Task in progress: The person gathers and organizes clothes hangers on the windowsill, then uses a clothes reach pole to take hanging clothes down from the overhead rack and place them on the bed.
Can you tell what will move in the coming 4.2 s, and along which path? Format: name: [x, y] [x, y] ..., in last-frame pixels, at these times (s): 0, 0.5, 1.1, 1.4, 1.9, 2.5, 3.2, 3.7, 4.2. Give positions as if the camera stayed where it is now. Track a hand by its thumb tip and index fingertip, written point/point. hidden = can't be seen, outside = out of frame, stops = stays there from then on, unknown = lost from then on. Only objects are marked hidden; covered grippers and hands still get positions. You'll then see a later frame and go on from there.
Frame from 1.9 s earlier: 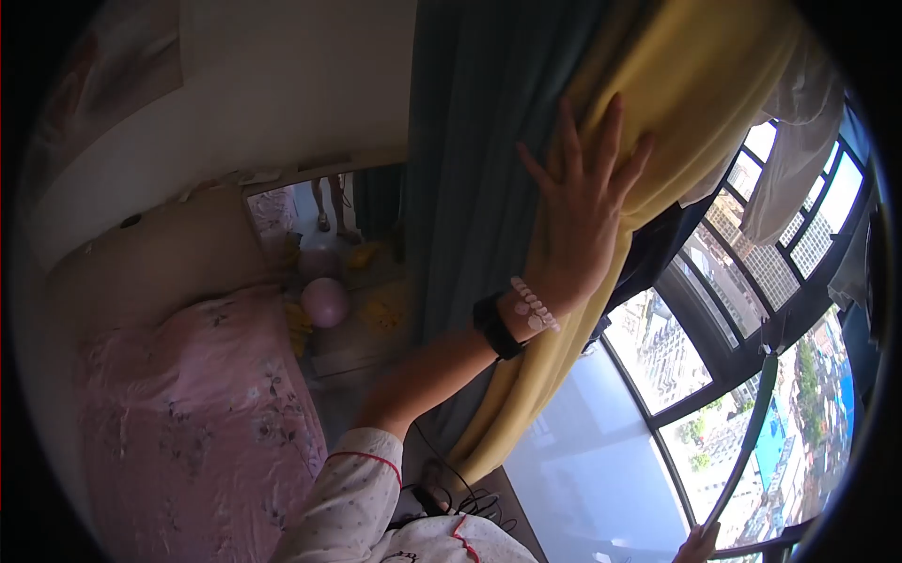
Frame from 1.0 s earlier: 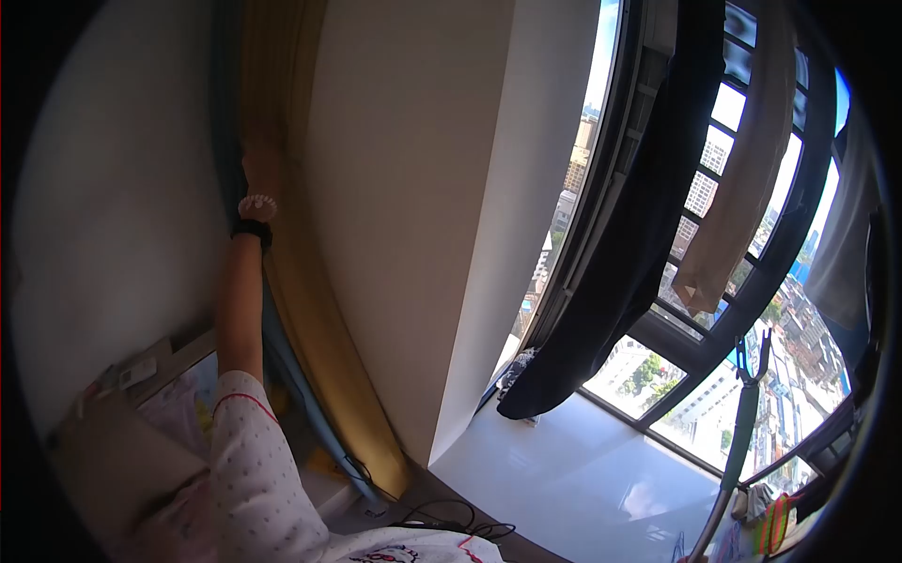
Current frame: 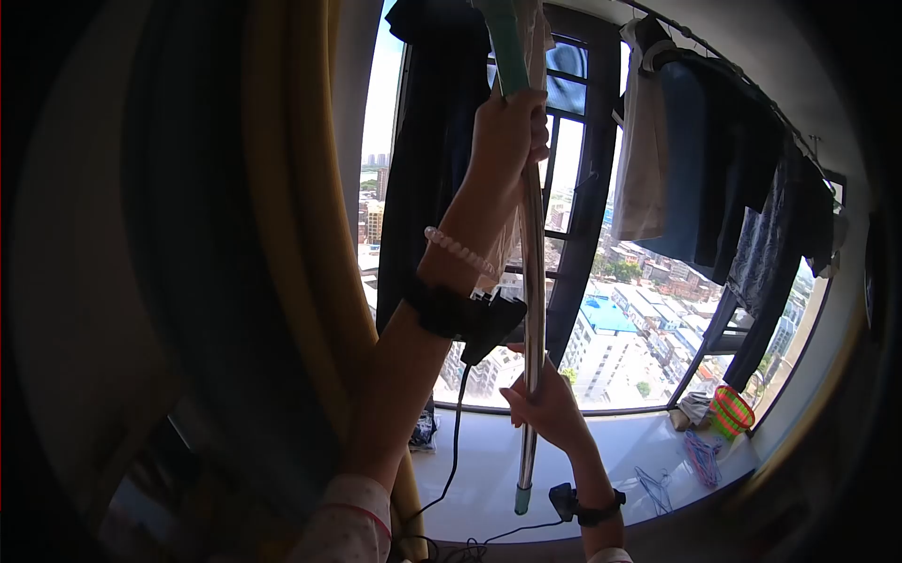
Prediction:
metal reach pole with teal grips: [533, 267] [469, 222] [457, 167] [528, 175] [519, 114] [537, 114] [615, 184] [626, 162] [630, 147]
navy dress on hanger: [430, 169] [430, 169] [430, 169] [429, 194] [443, 175] [465, 183] [544, 230] [572, 221] [589, 214]
beige garment on hanger: [514, 225] [514, 225] [514, 225] [514, 225] [514, 225] [514, 225] [614, 168] [619, 166] [651, 176]
left hand: [548, 91]/[535, 113] [419, 6]/[420, 14] [471, 74]/[461, 76] [533, 113]/[533, 97] [536, 86]/[521, 83] [559, 106]/[553, 96] [632, 186]/[607, 144] [640, 146]/[613, 115] [645, 135]/[632, 122]
right hand: [506, 387]/[513, 358] [517, 456]/[510, 451] [446, 249]/[470, 206] [514, 274]/[538, 236] [513, 190]/[533, 160] [536, 212]/[555, 180] [595, 292]/[623, 270] [618, 242]/[638, 217] [627, 218]/[644, 196]

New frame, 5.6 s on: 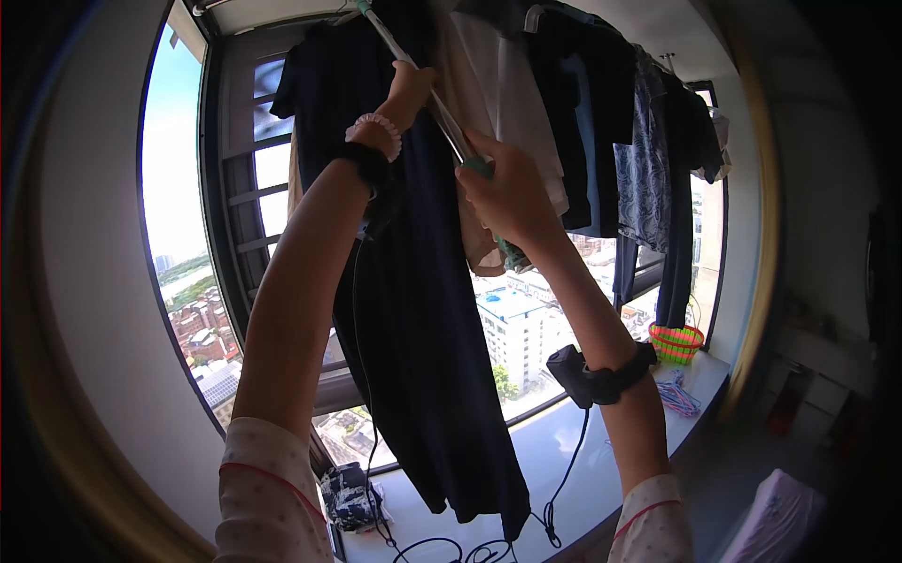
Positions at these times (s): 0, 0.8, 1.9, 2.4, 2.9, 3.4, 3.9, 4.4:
metal reach pole with teal grips: [430, 101] [498, 141] [457, 149] [442, 202] [467, 155] [472, 127] [498, 178] [564, 159]
navy dress on hanger: [416, 267] [461, 239] [454, 226] [426, 239] [437, 252] [440, 221] [460, 239] [524, 244]
beige garment on hanger: [476, 225] [535, 195] [514, 166] [513, 208] [528, 177] [508, 131] [541, 184] [588, 163]
white shirt with dark sleeves on hanger: [514, 113] [580, 131] [548, 136] [545, 150] [580, 136] [548, 140] [578, 140] [618, 137]
left hand: [434, 69]/[404, 66] [512, 127]/[472, 93] [455, 88]/[457, 98] [436, 85]/[438, 91] [476, 101]/[474, 111] [479, 82]/[459, 71] [498, 136]/[456, 89] [560, 128]/[528, 86]
right hand: [469, 169]/[474, 133] [529, 265]/[538, 210] [467, 247]/[485, 211] [448, 327]/[455, 306] [496, 281]/[510, 245] [495, 219]/[509, 187] [505, 261]/[505, 243] [576, 238]/[573, 218]

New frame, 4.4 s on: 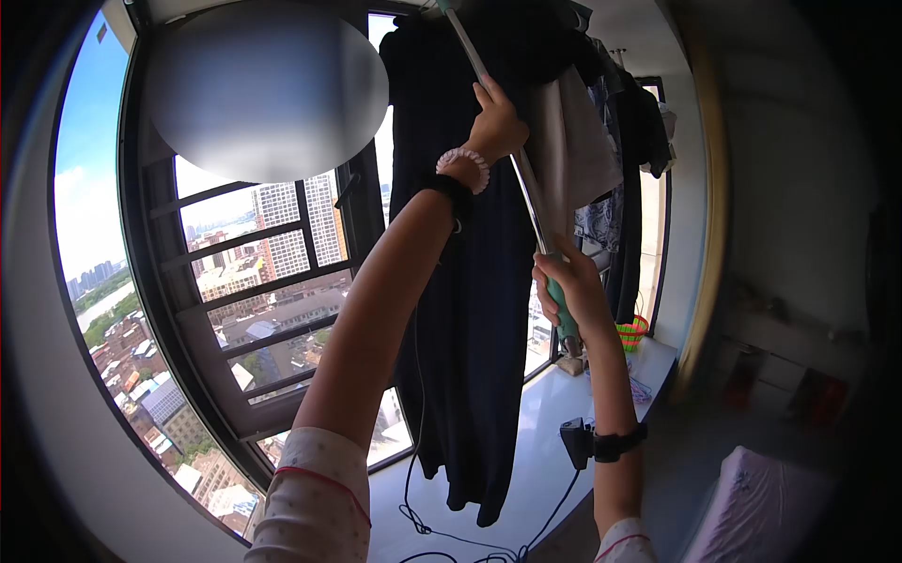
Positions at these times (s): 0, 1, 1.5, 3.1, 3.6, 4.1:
metal reach pole with teal grips: [520, 162] [540, 146] [509, 186] [516, 175] [538, 140] [578, 124]
navy dress on hanger: [472, 260] [442, 229] [425, 255] [469, 236] [483, 226] [467, 203]
beige garment on hanger: [552, 169] [526, 202] [504, 221] [568, 183] [573, 158] [569, 176]
left hand: [514, 125]/[480, 77] [527, 88]/[495, 53] [493, 120]/[473, 86] unknown
right hand: [537, 257]/[531, 231] [596, 214]/[546, 197] [520, 258]/[512, 247] [537, 271]/[545, 295] [585, 252]/[591, 277] [634, 234]/[642, 248]

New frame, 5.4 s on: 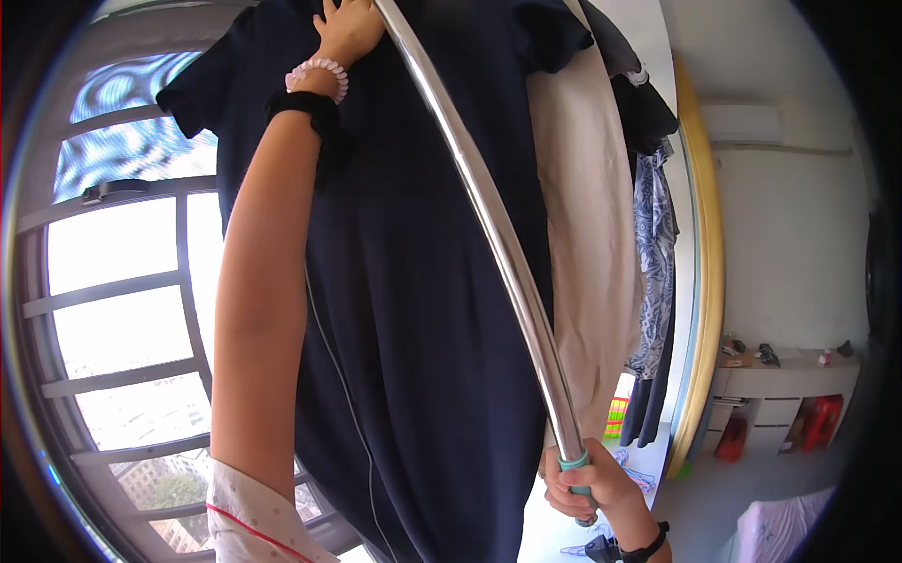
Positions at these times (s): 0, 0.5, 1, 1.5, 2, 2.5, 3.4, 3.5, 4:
metal reach pole with teal grips: [493, 225] [507, 231] [546, 238] [588, 286] [604, 337] [590, 318] [500, 297] [469, 323] outside
navy dress on hanger: [416, 267] [427, 281] [449, 298] [508, 336] [504, 374] [502, 375] [461, 352] [443, 365] outside
beige garment on hanger: [585, 239] [635, 287] [667, 301] [664, 294] [681, 302] [664, 311] [569, 259] [564, 329] [478, 507]
left hand: [372, 7]/outside outside outside [494, 27]/outside [569, 131]/[496, 68] [544, 93]/[478, 43] [465, 106]/[444, 98] [438, 108]/[433, 114] [579, 511]/[560, 513]
right hand: [564, 479]/[571, 491] [567, 548]/[569, 555] [604, 553]/outside [651, 521]/[559, 520] outside/[581, 552] [584, 555]/[565, 537] [531, 498]/[539, 503] [506, 537]/[513, 539] outside/[684, 536]

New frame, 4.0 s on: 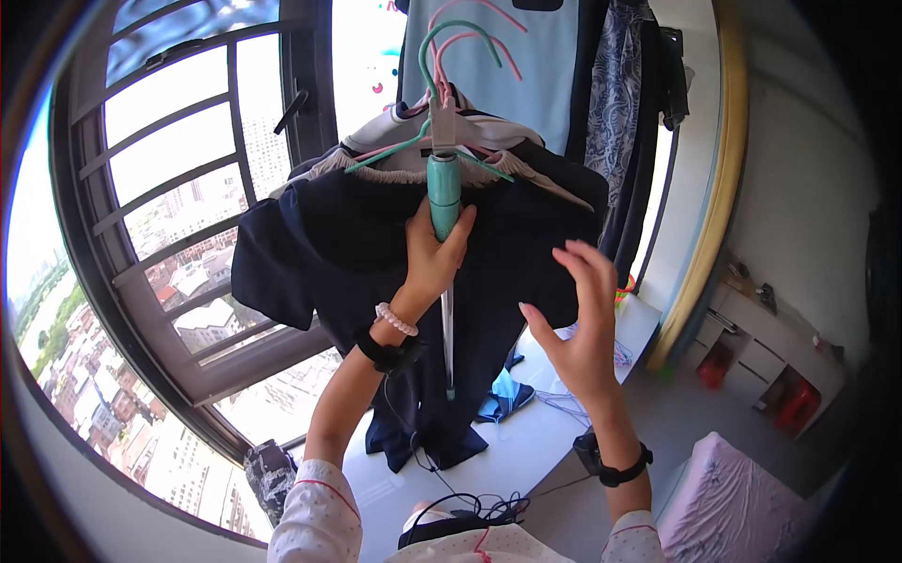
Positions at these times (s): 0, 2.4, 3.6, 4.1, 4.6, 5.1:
metal reach pole with teal grips: [447, 289] outside hidden hidden hidden outside
navy dress on hanger: [409, 281] [733, 539] outside outside outside outside
beige garment on hanger: [395, 172] [695, 470] hidden hidden hidden hidden
left hand: [471, 203]/[459, 207] outside unknown

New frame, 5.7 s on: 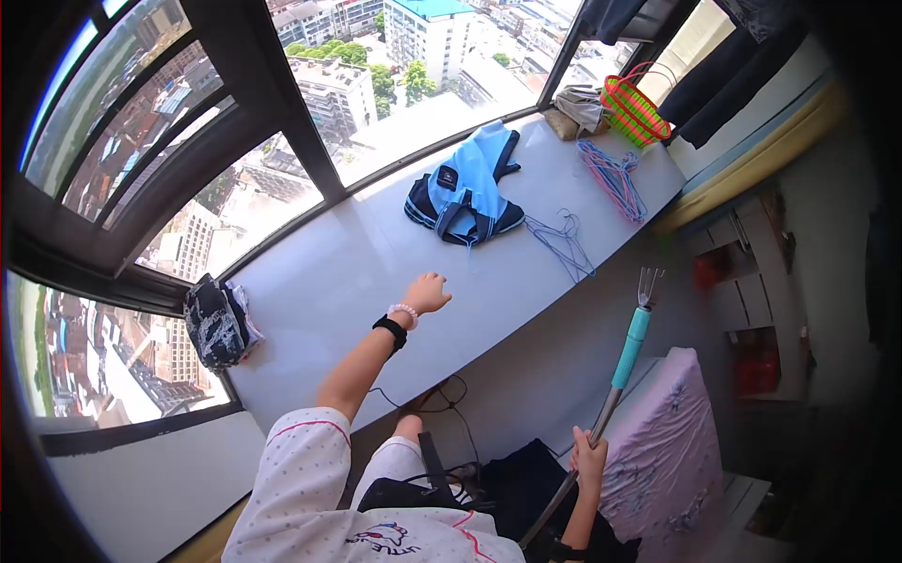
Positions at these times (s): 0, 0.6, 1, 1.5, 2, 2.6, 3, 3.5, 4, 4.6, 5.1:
metal reach pole with teal grips: [603, 419] [619, 496] [597, 534] outside outside outside outside outside outside outside outside
light blue and navy polo shirt on hanger: [465, 187] [470, 186] [519, 227] [589, 433] outside outside hidden hidden outside outside outside
left hand: [450, 294]/[442, 275] [461, 288]/[469, 272] [535, 255]/[522, 277] [726, 419]/[714, 440] outside outside outside outside outside/[681, 560] outside outside
right hand: [577, 424]/[583, 445] [595, 486]/[587, 504] [579, 520]/[569, 533] outside outside outside unknown

